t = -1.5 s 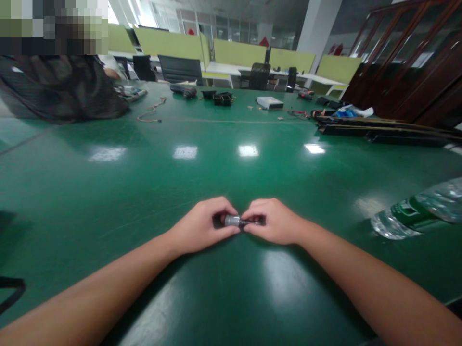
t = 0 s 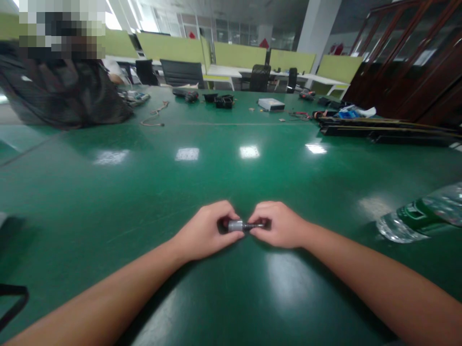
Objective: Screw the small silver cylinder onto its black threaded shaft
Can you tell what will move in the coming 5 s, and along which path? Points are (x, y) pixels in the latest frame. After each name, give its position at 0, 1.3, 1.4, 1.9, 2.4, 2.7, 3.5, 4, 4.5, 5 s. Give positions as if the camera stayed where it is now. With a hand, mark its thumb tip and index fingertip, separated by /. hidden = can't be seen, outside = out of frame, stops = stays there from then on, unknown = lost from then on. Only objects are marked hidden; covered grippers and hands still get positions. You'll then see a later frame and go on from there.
right hand: (253, 231)/(250, 229) (255, 230)/(252, 225) (256, 230)/(252, 225) (245, 229)/(243, 226) (248, 230)/(244, 227) (249, 230)/(245, 227) (252, 226)/(249, 224) (262, 223)/(260, 222) (252, 225)/(245, 218) (248, 225)/(244, 222)

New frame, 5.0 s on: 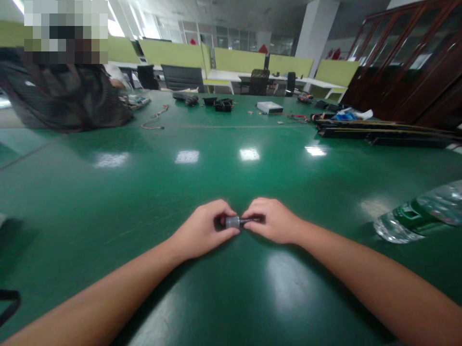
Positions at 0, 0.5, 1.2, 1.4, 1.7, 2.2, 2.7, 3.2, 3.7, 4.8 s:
right hand: (246, 226)/(242, 223) (255, 223)/(251, 221) (265, 221)/(261, 220) (253, 226)/(251, 222) (246, 230)/(240, 223) (248, 229)/(242, 224) (252, 228)/(245, 225) (254, 228)/(253, 224) (267, 223)/(264, 222) (246, 229)/(240, 224)

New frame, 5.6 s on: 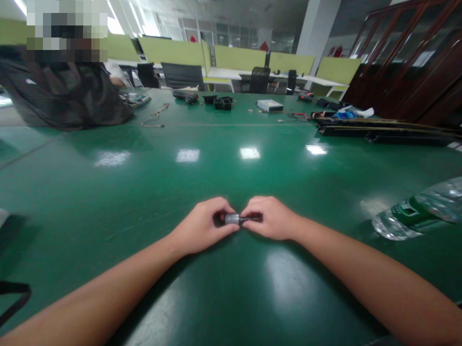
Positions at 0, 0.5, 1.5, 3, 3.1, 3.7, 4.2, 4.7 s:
right hand: (244, 224)/(241, 223) (247, 224)/(244, 222) (250, 224)/(247, 222) (253, 218)/(251, 215) (249, 221)/(248, 217) (249, 223)/(239, 216) (243, 223)/(239, 220) (247, 223)/(242, 221)

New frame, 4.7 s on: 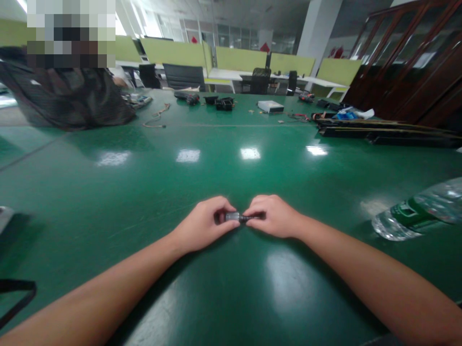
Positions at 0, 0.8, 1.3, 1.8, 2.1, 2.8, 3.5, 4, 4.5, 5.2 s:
right hand: (247, 223)/(242, 221) (247, 224)/(244, 222) (248, 227)/(244, 224) (249, 228)/(245, 224) (250, 226)/(246, 224) (253, 225)/(251, 223) (260, 219)/(259, 217) (246, 226)/(238, 219) (244, 223)/(240, 220) (247, 222)/(243, 219)

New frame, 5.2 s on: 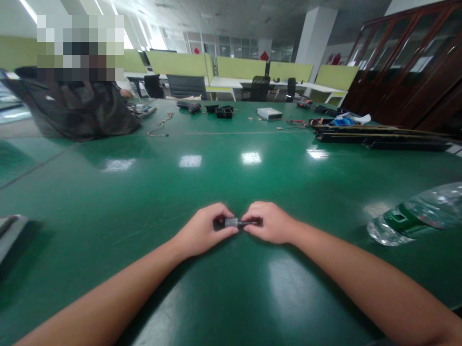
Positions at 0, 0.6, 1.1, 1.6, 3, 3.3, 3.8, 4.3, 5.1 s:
right hand: (245, 228)/(241, 226) (249, 224)/(245, 222) (251, 222)/(247, 221) (254, 220)/(250, 220) (245, 224)/(240, 220) (246, 224)/(242, 221) (249, 223)/(244, 220) (248, 223)/(246, 221) (252, 221)/(251, 221)

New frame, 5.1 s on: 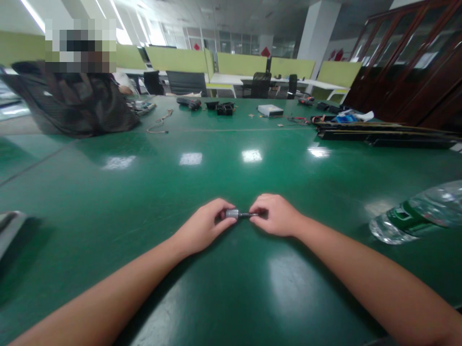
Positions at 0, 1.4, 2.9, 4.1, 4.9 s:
right hand: (253, 219)/(251, 218) (246, 224)/(241, 220) (260, 214)/(259, 213) (247, 225)/(242, 222) (248, 224)/(243, 222)

